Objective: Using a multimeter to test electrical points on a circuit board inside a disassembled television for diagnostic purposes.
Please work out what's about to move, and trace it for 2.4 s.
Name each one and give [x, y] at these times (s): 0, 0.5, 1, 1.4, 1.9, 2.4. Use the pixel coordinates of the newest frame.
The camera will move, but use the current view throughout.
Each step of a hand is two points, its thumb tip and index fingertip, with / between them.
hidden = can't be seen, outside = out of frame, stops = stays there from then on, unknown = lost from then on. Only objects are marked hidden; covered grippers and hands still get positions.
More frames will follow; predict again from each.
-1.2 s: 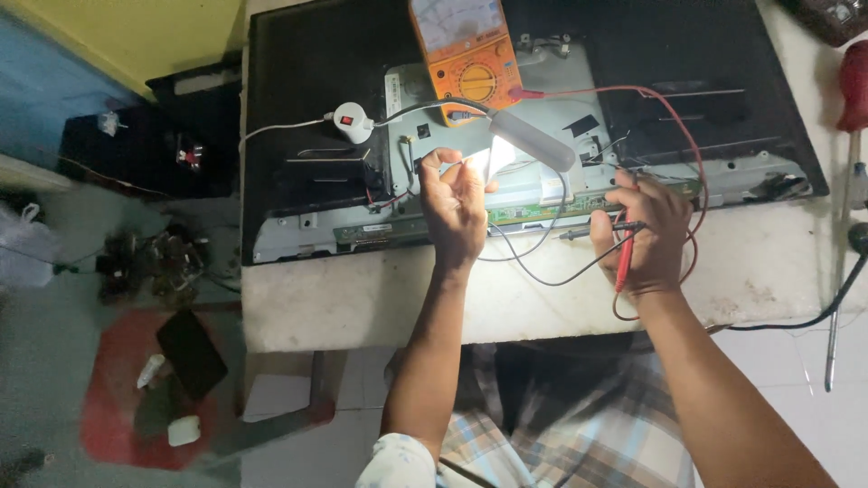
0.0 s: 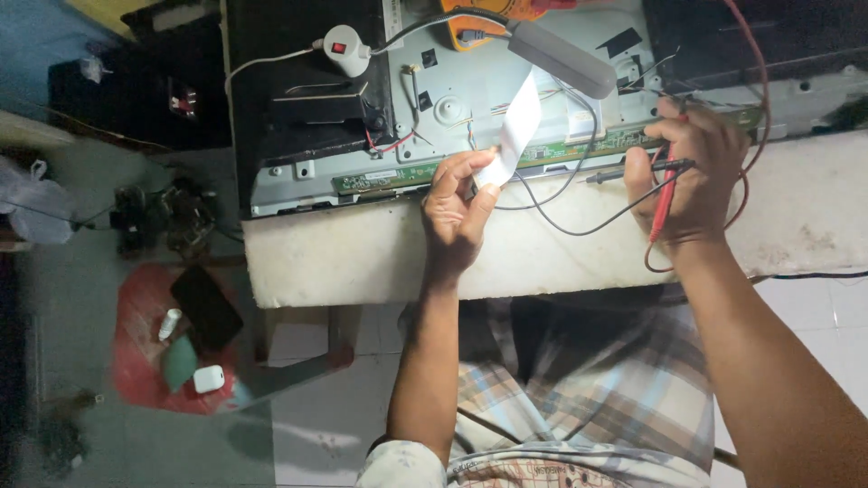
white flat ribbon cable: [514, 133] [544, 144] [556, 143] [557, 136] [560, 134] [557, 147]
red multimeter probe: [663, 206] [662, 204] [677, 220] [746, 280] [652, 233] [657, 228]
left hand: [490, 188]/[491, 162] [542, 188]/[520, 158] [549, 183]/[545, 153] [544, 187]/[556, 170] [549, 186]/[559, 162] [543, 181]/[560, 163]
right hand: [636, 148]/[652, 132] [628, 152]/[648, 132] [628, 195]/[654, 151] [728, 235]/[727, 215] [608, 212]/[604, 194] [616, 205]/[596, 188]

